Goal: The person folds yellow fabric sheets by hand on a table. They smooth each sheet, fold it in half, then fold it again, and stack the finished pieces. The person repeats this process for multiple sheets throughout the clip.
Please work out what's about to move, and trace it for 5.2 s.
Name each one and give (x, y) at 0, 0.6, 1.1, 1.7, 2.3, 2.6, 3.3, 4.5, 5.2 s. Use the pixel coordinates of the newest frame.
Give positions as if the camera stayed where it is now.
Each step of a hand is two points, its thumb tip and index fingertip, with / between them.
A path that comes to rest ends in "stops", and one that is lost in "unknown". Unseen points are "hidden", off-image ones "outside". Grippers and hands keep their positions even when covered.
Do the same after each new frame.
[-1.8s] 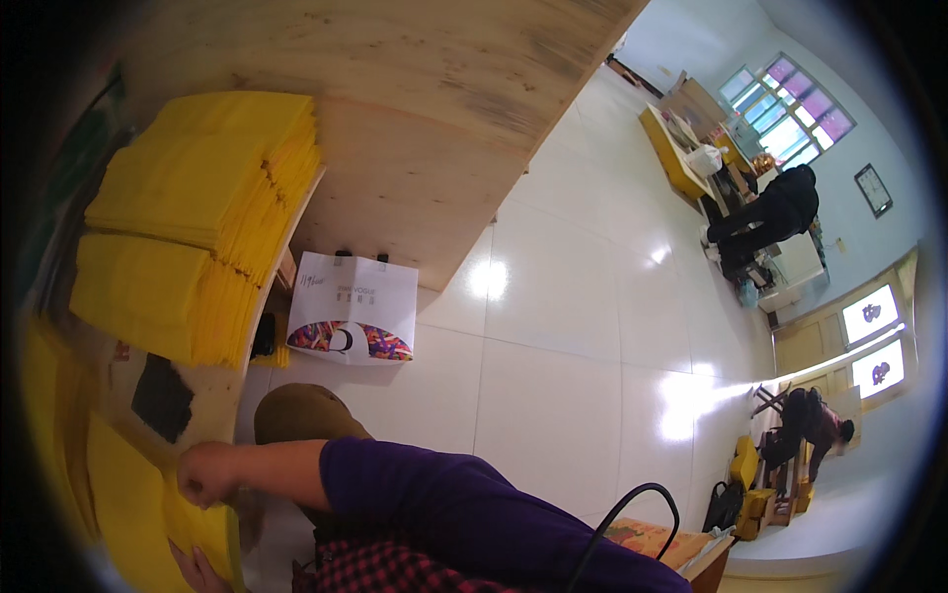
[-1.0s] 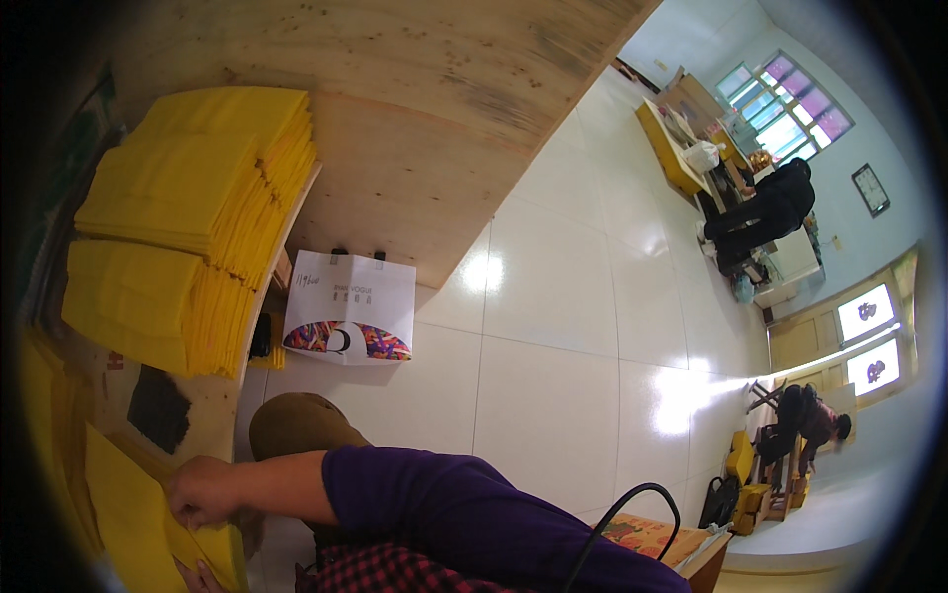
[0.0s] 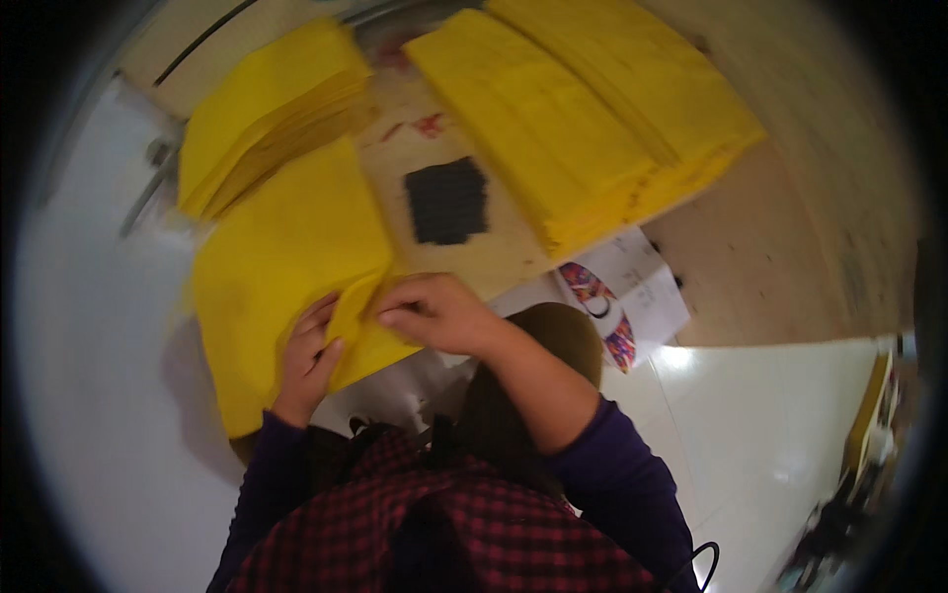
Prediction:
yellow fabric sheets: (289, 267) (277, 280) stops
left hand: (342, 341)/(346, 315) (365, 354)/(359, 309) (354, 337)/(358, 312) (351, 329)/(345, 333) (352, 328)/(358, 317) (352, 329)/(358, 316) (370, 347)/(363, 307) (355, 337)/(355, 317) (357, 337)/(359, 305)
right hand: (384, 321)/(382, 316) (383, 299)/(381, 296) (423, 233)/(420, 232) (463, 203)/(475, 203) (427, 310)/(422, 291) (419, 299)/(421, 290) (406, 293)/(406, 288) (465, 223)/(469, 215) (421, 309)/(420, 298)

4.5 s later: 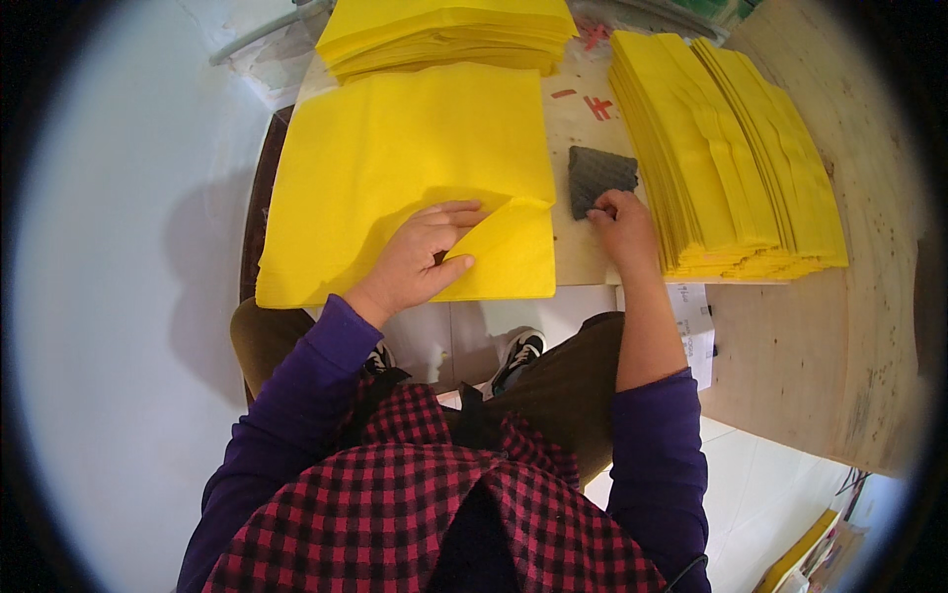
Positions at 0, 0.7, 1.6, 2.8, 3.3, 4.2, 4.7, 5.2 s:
left hand: (470, 263)/(478, 243) (472, 263)/(488, 234) (476, 297)/(498, 231) (472, 275)/(490, 236) (475, 293)/(498, 236) (467, 278)/(497, 240) (470, 283)/(500, 240) (473, 273)/(500, 245)
right hand: (594, 211)/(599, 206) (540, 267)/(544, 257) (534, 240)/(542, 238) (538, 259)/(545, 254) (538, 244)/(543, 242) (585, 212)/(591, 172) (559, 218)/(562, 183) (554, 261)/(549, 198)

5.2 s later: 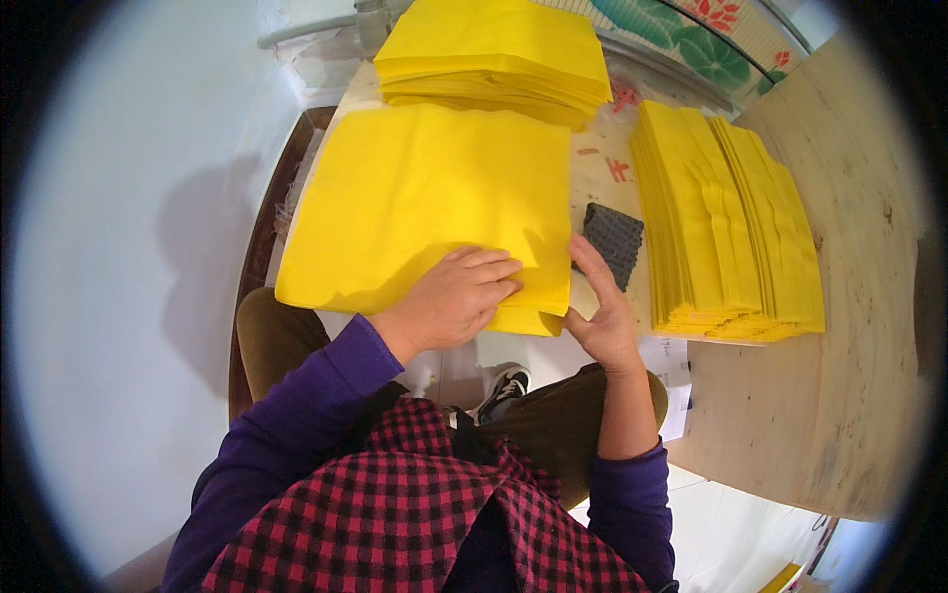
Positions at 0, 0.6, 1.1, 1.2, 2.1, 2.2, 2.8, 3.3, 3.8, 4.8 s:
left hand: (489, 305)/(517, 283) (442, 308)/(468, 276) (373, 297)/(399, 269) (372, 297)/(399, 271) (490, 297)/(495, 279) (486, 287)/(484, 275) (473, 276)/(460, 272) (475, 277)/(462, 271) (476, 282)/(466, 274) (474, 289)/(471, 276)
right hand: (561, 304)/(568, 249) (544, 300)/(540, 287) (550, 300)/(541, 286) (550, 300)/(542, 286) (557, 296)/(553, 271) (576, 280)/(579, 255) (599, 258)/(603, 257) (546, 307)/(551, 303) (550, 296)/(555, 294) (549, 309)/(554, 298)

